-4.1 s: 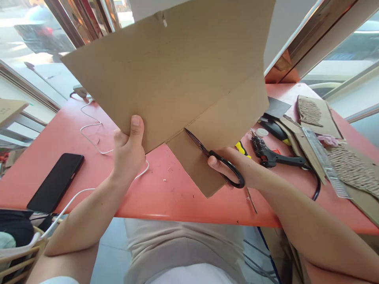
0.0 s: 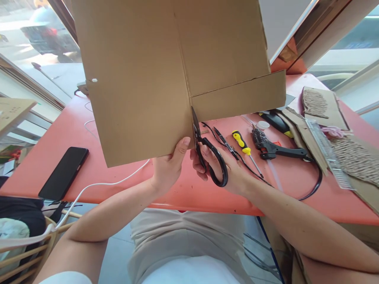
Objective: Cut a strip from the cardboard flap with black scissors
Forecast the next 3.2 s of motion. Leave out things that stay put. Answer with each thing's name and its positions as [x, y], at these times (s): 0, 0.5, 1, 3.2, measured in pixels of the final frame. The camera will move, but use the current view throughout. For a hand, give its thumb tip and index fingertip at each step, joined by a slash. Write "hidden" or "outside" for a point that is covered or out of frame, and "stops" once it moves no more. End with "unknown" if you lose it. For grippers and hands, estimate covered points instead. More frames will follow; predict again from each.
large brown cardboard sheet: [175, 71] [176, 70] [177, 70] [194, 62]
left hand: [195, 135]/[189, 157] [191, 137]/[186, 147] [190, 137]/[187, 148] [173, 140]/[168, 120]
right hand: [198, 141]/[191, 161] [197, 140]/[197, 161] [190, 143]/[199, 162] [202, 138]/[203, 156]

